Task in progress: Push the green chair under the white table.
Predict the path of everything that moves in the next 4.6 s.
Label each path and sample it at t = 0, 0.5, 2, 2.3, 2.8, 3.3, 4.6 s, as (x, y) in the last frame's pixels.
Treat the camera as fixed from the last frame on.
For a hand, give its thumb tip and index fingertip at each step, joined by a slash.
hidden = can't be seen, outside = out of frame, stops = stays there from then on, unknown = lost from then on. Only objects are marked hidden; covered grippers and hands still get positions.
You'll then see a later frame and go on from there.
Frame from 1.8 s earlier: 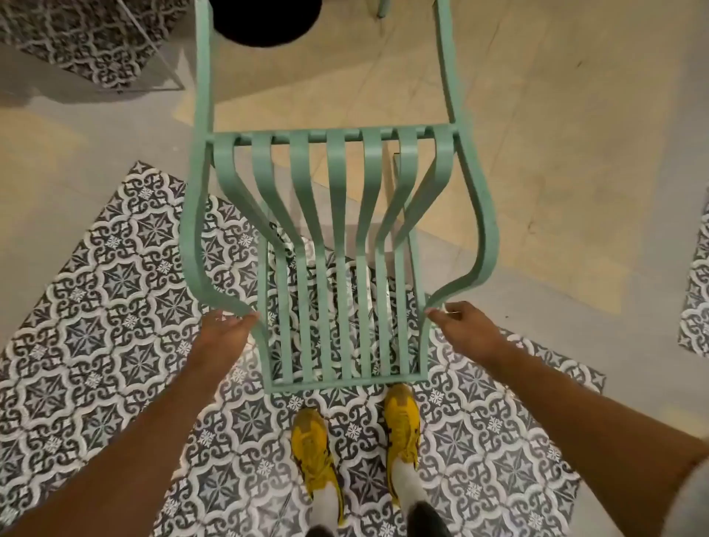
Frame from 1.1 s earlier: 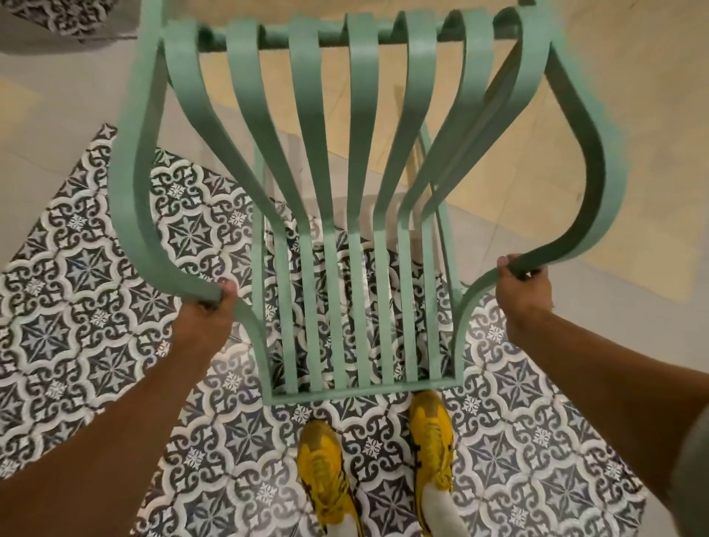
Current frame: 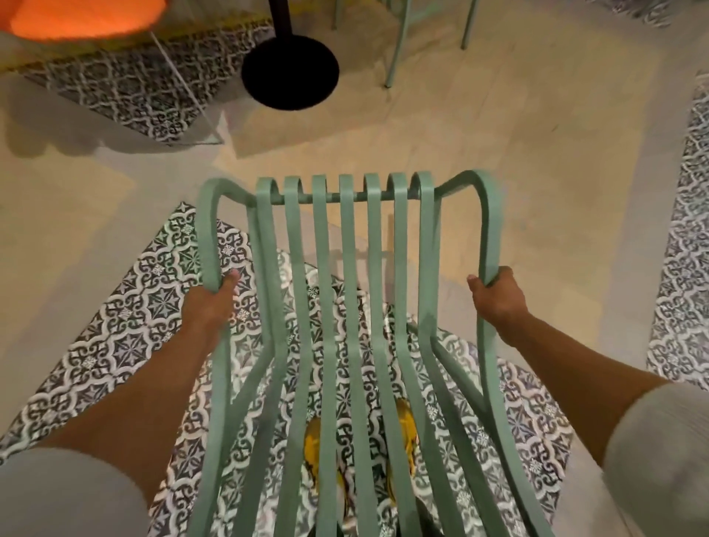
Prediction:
green slatted metal armchair: (350, 321) (351, 330) (348, 367) (345, 387) (360, 420) (358, 418) (329, 259)
left hand: (235, 267)/(230, 300) (242, 354)/(245, 384) (229, 412)/(210, 363) (285, 434)/(283, 408) outside outside/(266, 525) (318, 330)/(251, 338)
right hand: (470, 275)/(487, 277) (477, 377)/(485, 382) (482, 402)/(496, 378) (461, 426)/(465, 425) (454, 527)/(464, 491) (469, 491)/(475, 484) (434, 282)/(451, 312)

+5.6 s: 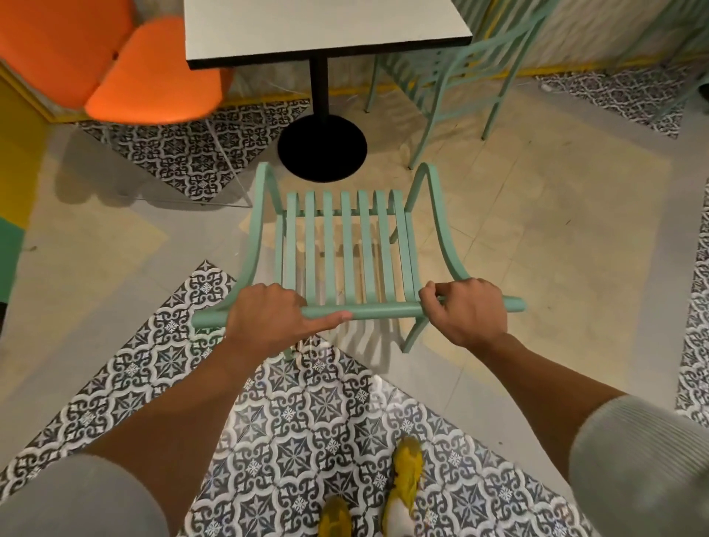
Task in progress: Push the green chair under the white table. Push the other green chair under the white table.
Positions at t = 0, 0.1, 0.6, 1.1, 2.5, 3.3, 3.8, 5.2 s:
green slatted metal armchair: (348, 266) (347, 259) (351, 217) (347, 188) (341, 150) (340, 141) (438, 117) (438, 117)
left hand: (343, 319)/(279, 326) (347, 302)/(284, 313) (358, 219)/(314, 239) (354, 173)/(303, 191) (349, 112)/(302, 123) (371, 87)/(337, 87) (465, 21)/(432, 20) outside
right hand: (429, 285)/(442, 309) (429, 269)/(441, 294) (430, 204)/(446, 214) (421, 150)/(437, 171) (407, 99)/(420, 115) (426, 87)/(433, 87) (535, 44)/(554, 41) outside

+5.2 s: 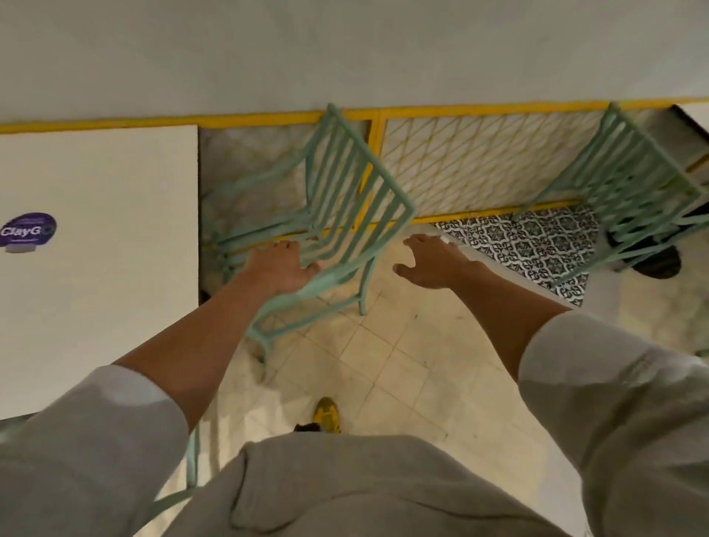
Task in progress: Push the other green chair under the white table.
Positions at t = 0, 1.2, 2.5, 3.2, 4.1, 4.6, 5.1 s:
green slatted metal armchair: (316, 227) (312, 229) (299, 267) (298, 257) (293, 260) (286, 263) (284, 264)
left hand: (322, 262)/(292, 241) (402, 164)/(372, 175) (390, 217)/(365, 226) (389, 185)/(377, 218) (379, 184)/(364, 217) (372, 189)/(357, 221) (371, 187)/(367, 220)
right hand: (393, 266)/(406, 238) (374, 141)/(353, 140) (370, 190)/(357, 189) (382, 167)/(353, 176) (373, 168)/(346, 178) (367, 173)/(344, 180) (369, 167)/(352, 177)

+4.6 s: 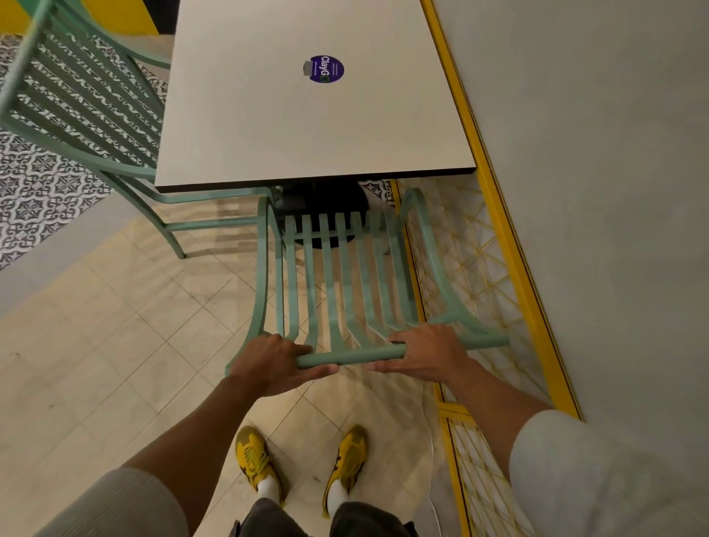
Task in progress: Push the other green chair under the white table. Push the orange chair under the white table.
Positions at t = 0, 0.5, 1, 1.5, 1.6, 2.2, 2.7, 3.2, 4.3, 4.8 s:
green slatted metal armchair: (347, 293) (340, 296) outside stops
left hand: (335, 370)/(314, 353) (336, 369)/(306, 366) (199, 356)/(189, 314) outside outside outside outside outside outside outside
right hand: (370, 366)/(391, 340) (363, 364)/(390, 351) (280, 340)/(303, 312) (42, 307)/(86, 269) outside/(39, 236) outside outside outside outside outside

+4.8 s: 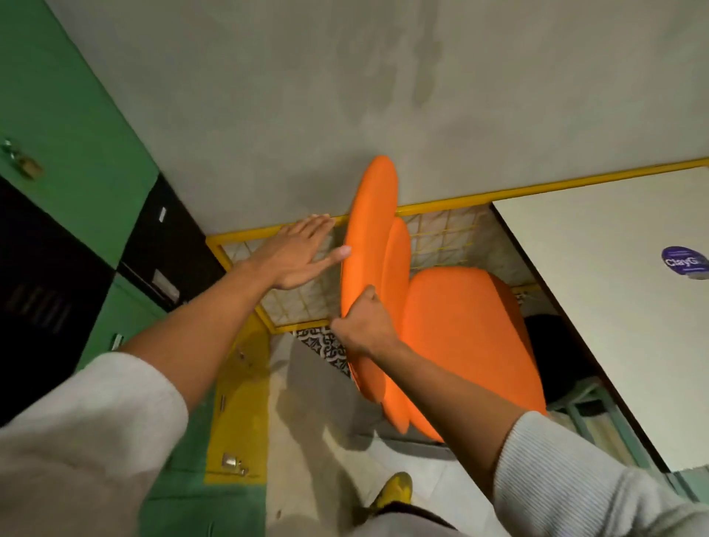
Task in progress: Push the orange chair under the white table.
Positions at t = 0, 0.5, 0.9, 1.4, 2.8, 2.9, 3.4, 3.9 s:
orange padded chair: (421, 321) (420, 321) (423, 315) (426, 315) (431, 313) (434, 311) (439, 306) (440, 307)
left hand: (347, 250)/(332, 216) (377, 222)/(380, 208) (369, 214)/(370, 213) (366, 222)/(362, 219) (362, 248)/(367, 226) (365, 248)/(373, 225) (376, 242)/(385, 223) (391, 227)/(388, 227)
right hand: (335, 314)/(370, 293) (336, 285)/(367, 284) (338, 272)/(364, 281) (338, 288)/(365, 296) (366, 283)/(395, 303) (369, 282)/(399, 302) (381, 277)/(411, 295) (385, 266)/(410, 298)

